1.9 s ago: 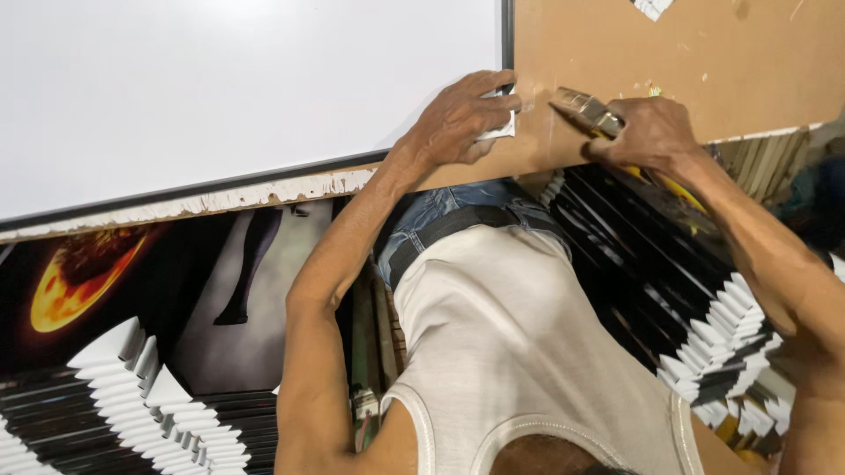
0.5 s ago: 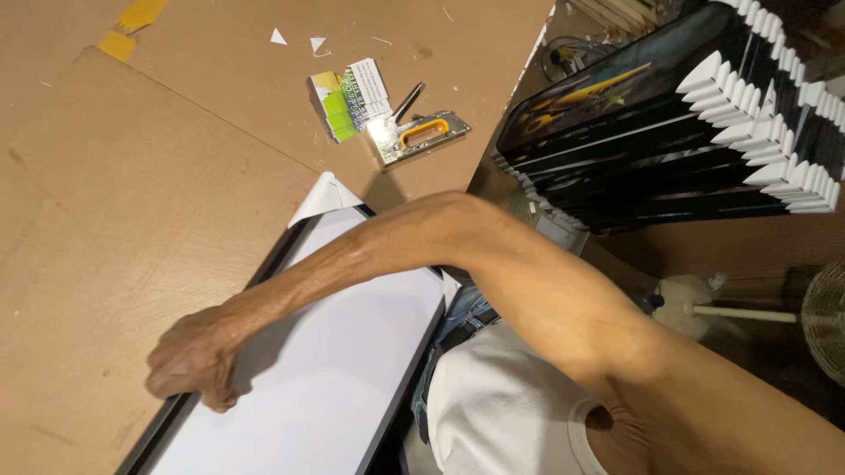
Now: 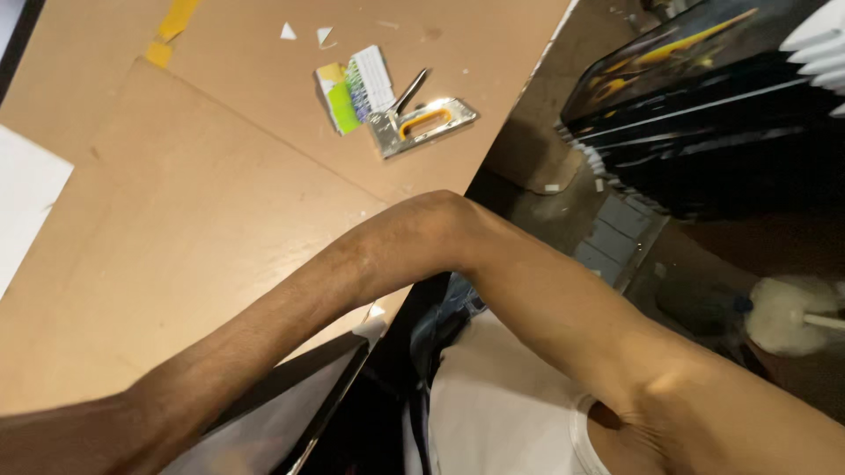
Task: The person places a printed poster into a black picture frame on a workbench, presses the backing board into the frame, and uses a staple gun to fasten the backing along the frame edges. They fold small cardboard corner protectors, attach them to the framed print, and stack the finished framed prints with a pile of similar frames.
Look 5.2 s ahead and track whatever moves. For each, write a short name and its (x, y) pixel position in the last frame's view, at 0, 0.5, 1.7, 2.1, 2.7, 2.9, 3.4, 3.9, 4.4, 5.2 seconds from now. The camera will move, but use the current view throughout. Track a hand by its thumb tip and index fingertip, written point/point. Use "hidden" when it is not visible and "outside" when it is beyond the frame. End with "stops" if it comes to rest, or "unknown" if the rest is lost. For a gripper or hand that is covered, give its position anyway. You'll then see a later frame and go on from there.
black-framed print with white backing: (271, 429) (119, 339) (210, 368) (193, 372) stops
printed cardboard corner protector: hidden hidden hidden (314, 93) (230, 145) (247, 159) (251, 167) (244, 174) (250, 170) (257, 181)
right hand: outside/(30, 454) (280, 265)/(297, 274) unknown

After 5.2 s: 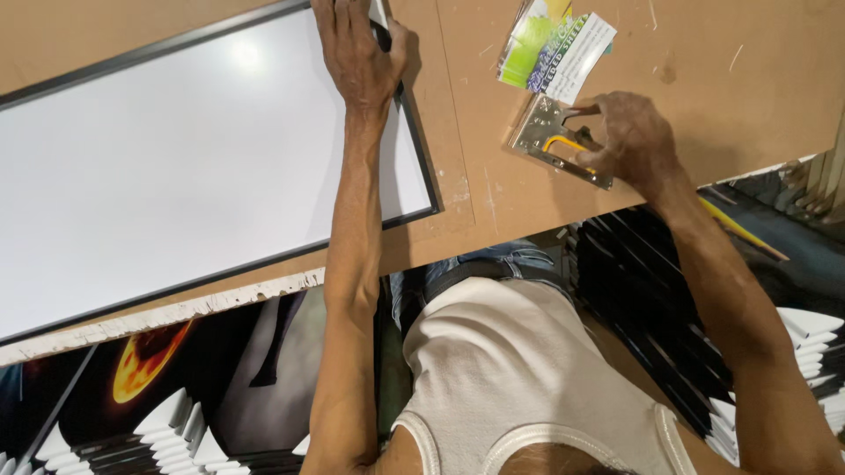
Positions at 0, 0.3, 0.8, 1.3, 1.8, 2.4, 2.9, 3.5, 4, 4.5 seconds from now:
metal staple gun with yellow grip: (561, 142) (566, 153) (548, 14) outside outside outside hidden hidden hidden hidden
printed cardboard corner protector: (379, 13) outside outside outside outside (373, 8) hidden hidden hidden hidden
printed cardboard corner protector: hidden hidden hidden hidden hidden (558, 43) (557, 41) (484, 214) (477, 228) (444, 204)
left hand: (387, 19)/outside (394, 17)/outside (412, 12)/outside (412, 14)/(392, 3) (408, 11)/(391, 1) (368, 102)/(352, 89) (427, 217)/(421, 210) (474, 271)/(472, 255) (463, 264)/(459, 258) (436, 237)/(428, 224)
right hand: (560, 143)/(584, 106) (572, 171)/(597, 142) (584, 47)/(574, 21) outside outside (583, 1)/outside (571, 53)/(603, 20) (498, 231)/(490, 220) (505, 202)/(499, 186) (469, 180)/(466, 169)

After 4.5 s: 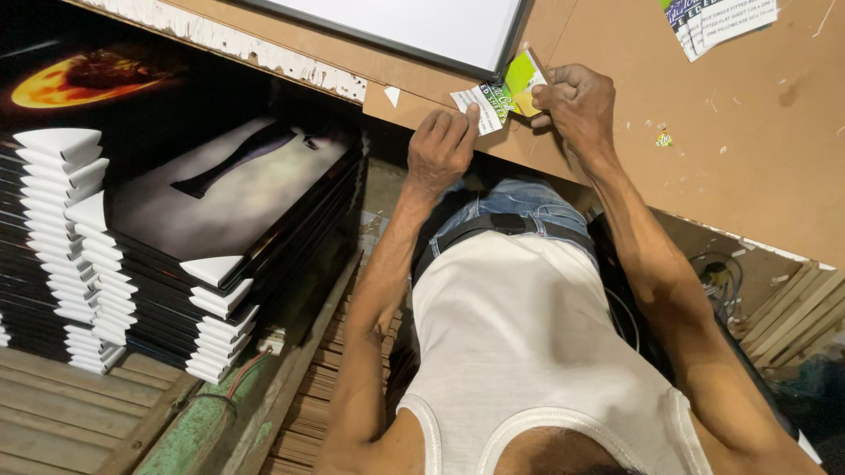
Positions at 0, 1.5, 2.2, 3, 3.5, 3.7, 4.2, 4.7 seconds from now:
printed cardboard corner protector: (499, 98) (495, 86) (495, 89) (499, 75) (496, 81) (487, 84) (489, 90) (490, 105)
left hand: (469, 129)/(472, 107) (463, 106)/(464, 85) (465, 111)/(465, 86) (477, 99)/(478, 84) (484, 90)/(479, 92) (475, 103)/(484, 86) (456, 111)/(468, 109) (455, 117)/(472, 121)
right hand: (537, 91)/(540, 81) (530, 68)/(530, 58) (527, 74)/(525, 57) (504, 59)/(509, 69) (494, 101)/(503, 88) (497, 107)/(505, 95) unknown

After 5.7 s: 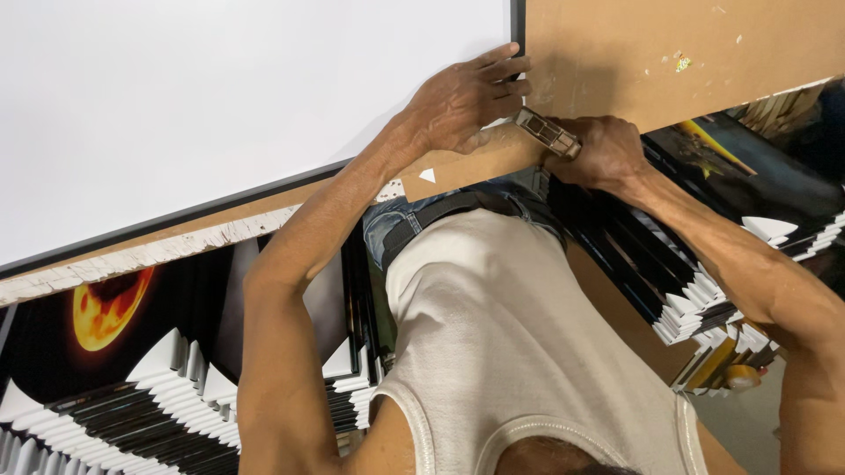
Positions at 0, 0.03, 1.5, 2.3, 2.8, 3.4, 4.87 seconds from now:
black-framed print with white backing: (224, 92) (224, 92) (297, 11) (338, 319) (290, 308) (273, 384) hidden
metal staple gun with yellow grip: (554, 136) (555, 135) (606, 80) stops
printed cardboard corner protector: (511, 112) (512, 113) outside outside outside outside hidden
left hand: (507, 127)/(512, 105) (508, 128)/(512, 105) (417, 99)/(410, 81) (422, 248)/(308, 290) (411, 254)/(404, 252) (394, 266)/(394, 260) outside
right hand: (552, 159)/(546, 128) (551, 155)/(545, 128) outside (358, 233)/(331, 214) (255, 300)/(223, 304) (300, 396)/(247, 385) unknown

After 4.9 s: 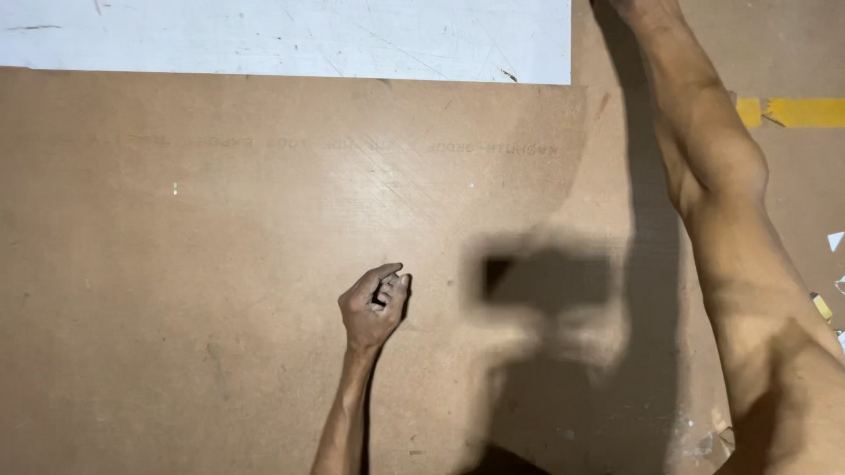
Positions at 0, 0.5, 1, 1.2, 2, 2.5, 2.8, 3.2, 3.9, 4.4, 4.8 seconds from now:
metal staple gun with yellow grip: (776, 459) (776, 459) (776, 459) (776, 459) (776, 459) (776, 459) (776, 459) (746, 437) outside stops
black-framed boat print with white backing: hidden hidden outside (528, 24) (330, 465) (387, 447) (506, 429) (414, 325) (455, 375) (460, 383) (471, 376)
printed cardboard corner protector: hidden hidden hidden hidden hidden hidden hidden hidden (825, 345) (806, 330) (799, 329)

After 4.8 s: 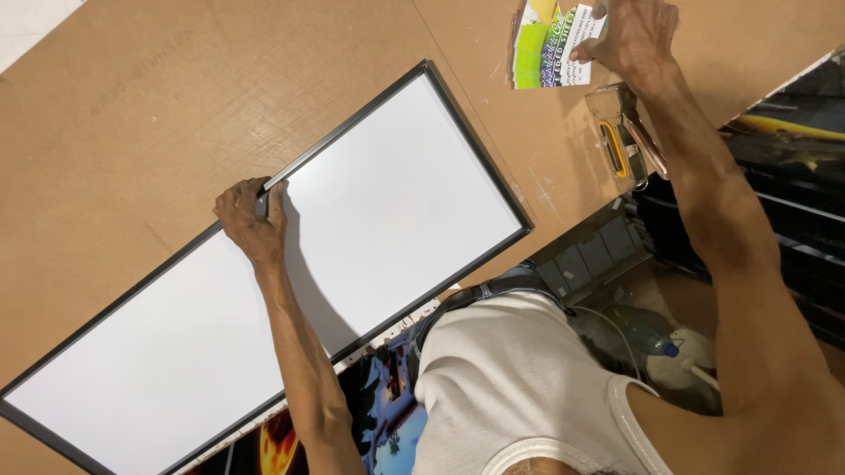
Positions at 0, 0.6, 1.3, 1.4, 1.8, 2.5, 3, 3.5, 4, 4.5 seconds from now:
printed cardboard corner protector: (561, 44) (574, 32) (571, 29) (566, 28) (442, 19) (433, 73) (431, 74) (427, 80) (430, 73) (418, 78)
left hand: (285, 182)/(266, 181) (292, 171)/(270, 160) (395, 127)/(383, 110) (392, 122)/(383, 104) (408, 18)/(399, 12) (405, 78)/(397, 86) (424, 93)/(411, 70) (421, 86)/(417, 79) (468, 104)/(420, 73) (438, 94)/(409, 78)
right hand: (576, 54)/(599, 14) (588, 34)/(594, 9) (589, 36)/(609, 15) (589, 30)/(608, 13) (468, 17)/outside (452, 90)/(456, 87) (453, 91)/(450, 89) (441, 95)/(439, 82) (450, 74)/(456, 70) (596, 124)/(616, 82)

